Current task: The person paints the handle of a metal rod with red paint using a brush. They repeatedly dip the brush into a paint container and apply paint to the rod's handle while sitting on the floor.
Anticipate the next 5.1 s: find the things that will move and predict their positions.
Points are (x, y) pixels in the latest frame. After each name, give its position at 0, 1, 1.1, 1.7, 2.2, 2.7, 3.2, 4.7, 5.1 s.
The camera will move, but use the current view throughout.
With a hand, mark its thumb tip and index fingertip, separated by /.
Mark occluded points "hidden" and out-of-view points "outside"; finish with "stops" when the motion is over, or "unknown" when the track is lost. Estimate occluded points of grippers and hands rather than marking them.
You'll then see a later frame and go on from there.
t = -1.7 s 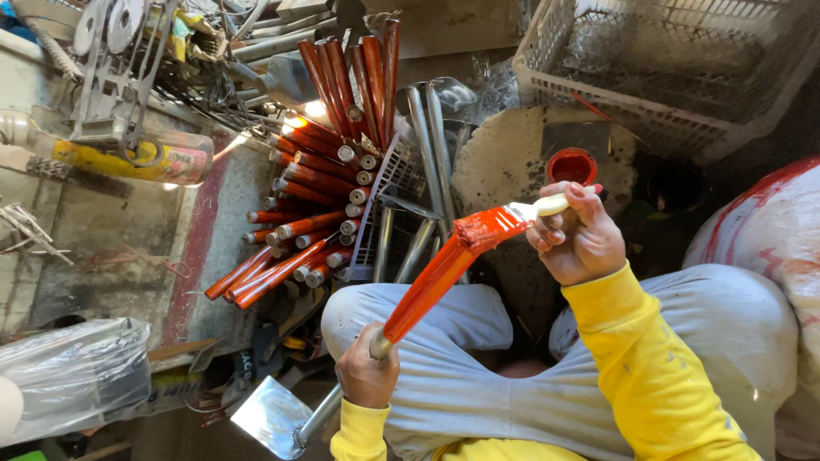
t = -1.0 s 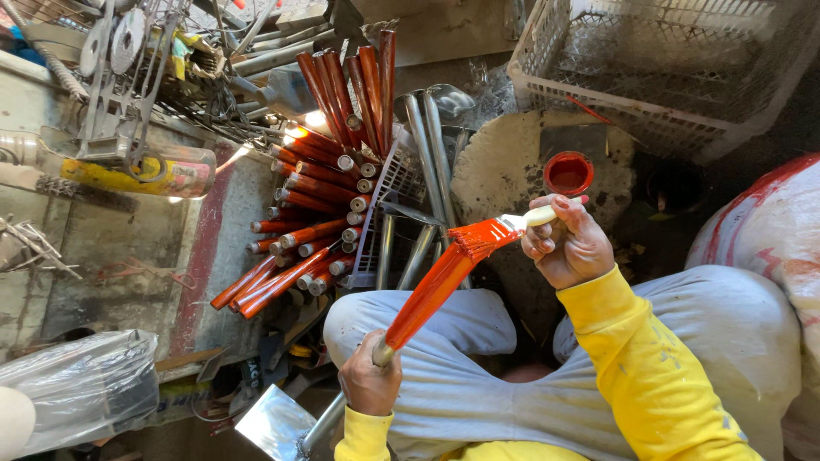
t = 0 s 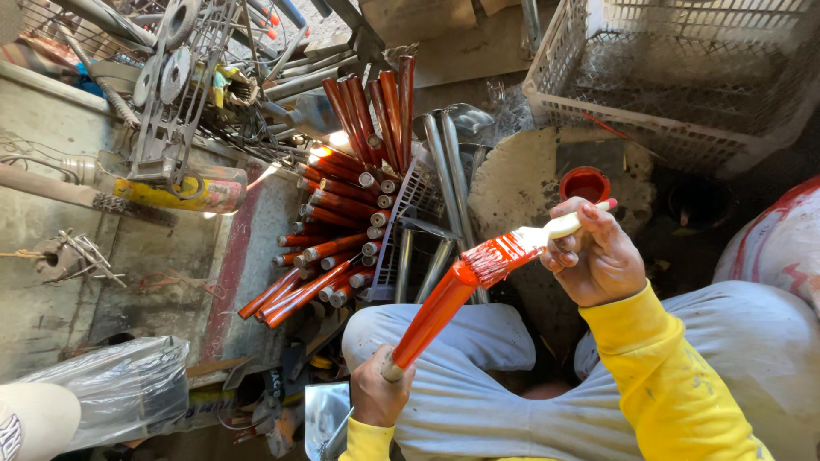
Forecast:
metal hoe with red-painted handle: (392, 370) (390, 369) (387, 369) (389, 369) (388, 361) (400, 370) (389, 382) (432, 363) (440, 350)
paintbrush with cream handle: (538, 237) (533, 231) (541, 226) (540, 237) (554, 223) (572, 201) (611, 186) (680, 198) (761, 193)
left hand: (413, 360)/(403, 352) (413, 358)/(402, 349) (414, 357)/(400, 348) (413, 356)/(403, 355) (413, 362)/(401, 366) (426, 391)/(419, 389) (407, 402)/(415, 401) (454, 385)/(452, 372) (450, 368)/(435, 358)
right hand: (594, 206)/(564, 212) (582, 207)/(558, 212) (590, 205)/(564, 209) (592, 213)/(566, 216) (608, 207)/(582, 208) (622, 198)/(610, 204) (672, 204)/(659, 210) (760, 223)/(727, 222) outside/(802, 225)

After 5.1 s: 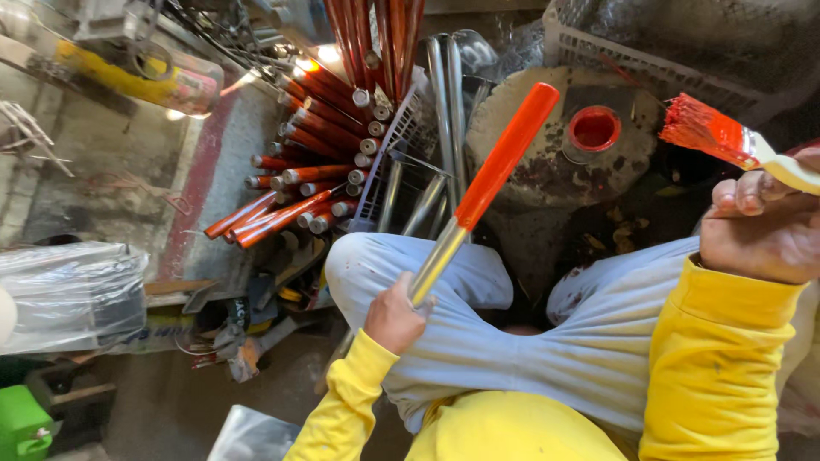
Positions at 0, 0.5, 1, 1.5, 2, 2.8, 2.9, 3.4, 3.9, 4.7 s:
metal hoe with red-painted handle: (423, 282) (394, 277) (387, 260) (394, 255) stops
paintbrush with cream handle: (766, 156) (782, 147) (741, 131) (663, 118) (651, 125) (700, 120) (700, 116) (642, 162) (751, 151) (589, 202)
left hand: (431, 300)/(416, 289) (387, 288)/(380, 269) (382, 276)/(375, 255) (384, 256)/(379, 253) (386, 257)/(379, 252) (386, 255)/(384, 250) (386, 256)/(383, 250) (386, 259)/(384, 249) (390, 258)/(386, 249) (385, 254)/(383, 251)
right hand: outside/(797, 190) outside/(801, 193) (817, 127)/(786, 133) (686, 93)/(680, 100) (666, 108)/(660, 109) (732, 99)/(718, 103) (729, 98)/(715, 99) (672, 188)/(638, 168) outside/(809, 144) (647, 189)/(621, 188)

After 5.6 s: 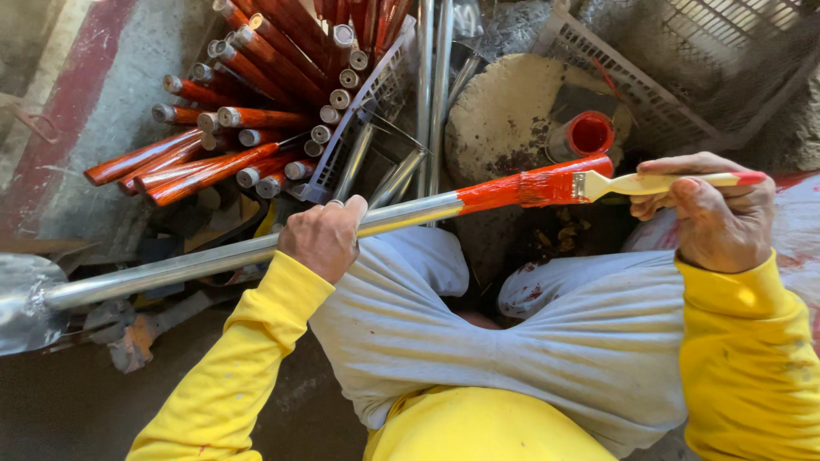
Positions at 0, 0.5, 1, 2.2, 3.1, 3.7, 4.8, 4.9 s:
metal hoe with red-painted handle: (364, 224) (365, 222) (370, 223) (369, 219) (369, 214) (369, 215) (385, 231) (389, 228)
paintbrush with cream handle: (628, 184) (724, 168) (609, 174) (785, 164) (572, 194) (643, 189) (771, 252) (746, 254)
left hand: (351, 219)/(350, 218) (349, 218)/(351, 216) (350, 218)/(352, 204) (353, 213)/(352, 212) (355, 213)/(351, 210) (354, 216)/(353, 212) (366, 243)/(372, 221) (371, 236)/(377, 213)
right hand: (687, 178)/(654, 173) (811, 167)/(771, 165) (683, 165)/(643, 164) outside (627, 194)/(598, 181) (693, 190)/(670, 179) outside outside/(806, 272)

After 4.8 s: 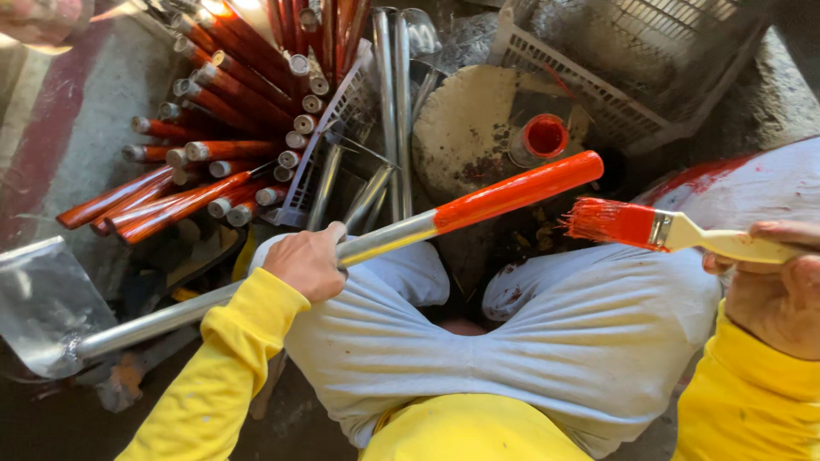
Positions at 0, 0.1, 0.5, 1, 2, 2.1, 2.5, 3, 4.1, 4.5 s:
metal hoe with red-painted handle: (348, 252) (351, 250) (351, 249) (319, 269) (351, 258) (352, 257) (352, 257) (356, 238) (355, 259) (356, 259)
paintbrush with cream handle: (715, 241) (690, 246) (585, 232) (548, 231) (624, 218) (649, 216) (711, 204) (660, 237) (527, 217) (579, 212)
left hand: (329, 267)/(335, 244) (333, 259)/(338, 236) (338, 252)/(338, 244) (339, 254)/(339, 243) (336, 255)/(339, 251) (335, 256)/(340, 248) (335, 258)/(339, 249) (345, 239)/(344, 237) (341, 261)/(340, 255) (342, 262)/(341, 255)
right hand: (810, 275)/(768, 255) (786, 276)/(745, 259) (657, 238)/(625, 229) (608, 226)/(584, 220) (674, 222)/(652, 212) (699, 220)/(678, 211) (760, 217)/(739, 210) (749, 261)/(712, 251) (571, 210)/(550, 203) (621, 209)/(601, 199)

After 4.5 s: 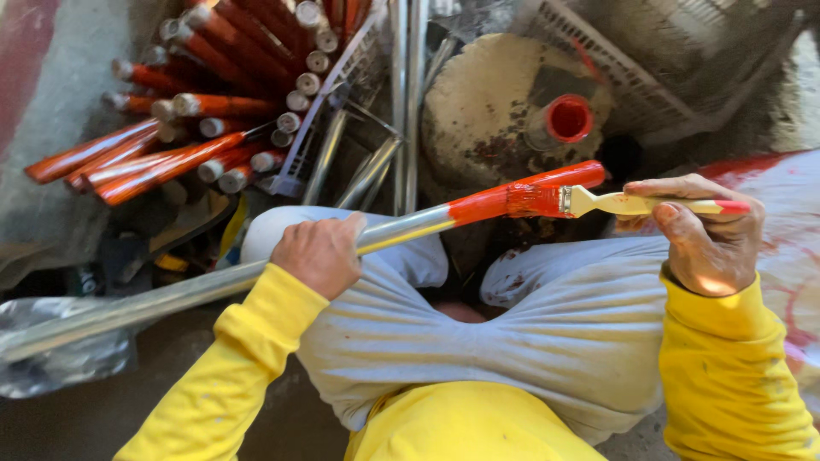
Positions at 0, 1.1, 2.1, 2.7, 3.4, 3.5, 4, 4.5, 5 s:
metal hoe with red-painted handle: (365, 241) (377, 224) (365, 243) (366, 240) (365, 239) (365, 238) (362, 240) (360, 236) (350, 237)
paintbrush with cream handle: (615, 204) (748, 225) (559, 214) (643, 216) (560, 207) (559, 208) (600, 197) (702, 177) (744, 169)
left hand: (349, 244)/(349, 236) (360, 226)/(361, 216) (350, 256)/(364, 244) (352, 256)/(368, 244) (351, 258)/(371, 243) (351, 258)/(372, 244) (348, 259)/(372, 244) (354, 257)/(364, 248) (349, 265)/(366, 247)
right hand: (665, 203)/(640, 190) outside/(783, 245) (614, 213)/(587, 201) (735, 196)/(700, 204) (622, 196)/(597, 200) (616, 196)/(593, 200) (653, 194)/(634, 191) (765, 173)/(738, 174) outside/(802, 180)

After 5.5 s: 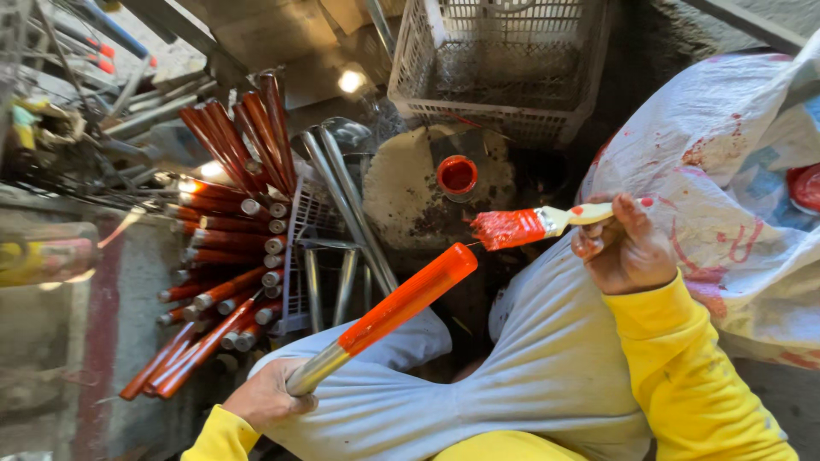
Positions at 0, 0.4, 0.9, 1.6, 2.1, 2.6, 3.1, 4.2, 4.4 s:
metal hoe with red-painted handle: (302, 379) (296, 377) (290, 381) (105, 350) (4, 377) outside (216, 372) (344, 376) (349, 376)
paintbrush with cream handle: (564, 219) (543, 214) (539, 198) (513, 153) (492, 155) (467, 163) (549, 230) (446, 368) (434, 361)
left hand: (315, 404)/(305, 394) (307, 404)/(296, 392) (305, 405)/(296, 396) (133, 343)/(103, 349) (34, 363)/outside outside (235, 390)/(209, 375) (364, 346)/(354, 334) (370, 347)/(366, 337)
right hand: (631, 197)/(603, 206) (610, 192)/(583, 194) (588, 192)/(568, 187) (543, 165)/(530, 170) (518, 156)/(509, 162) (478, 155)/(473, 162) (636, 262)/(620, 257) (475, 420)/(482, 379) (459, 409)/(466, 370)

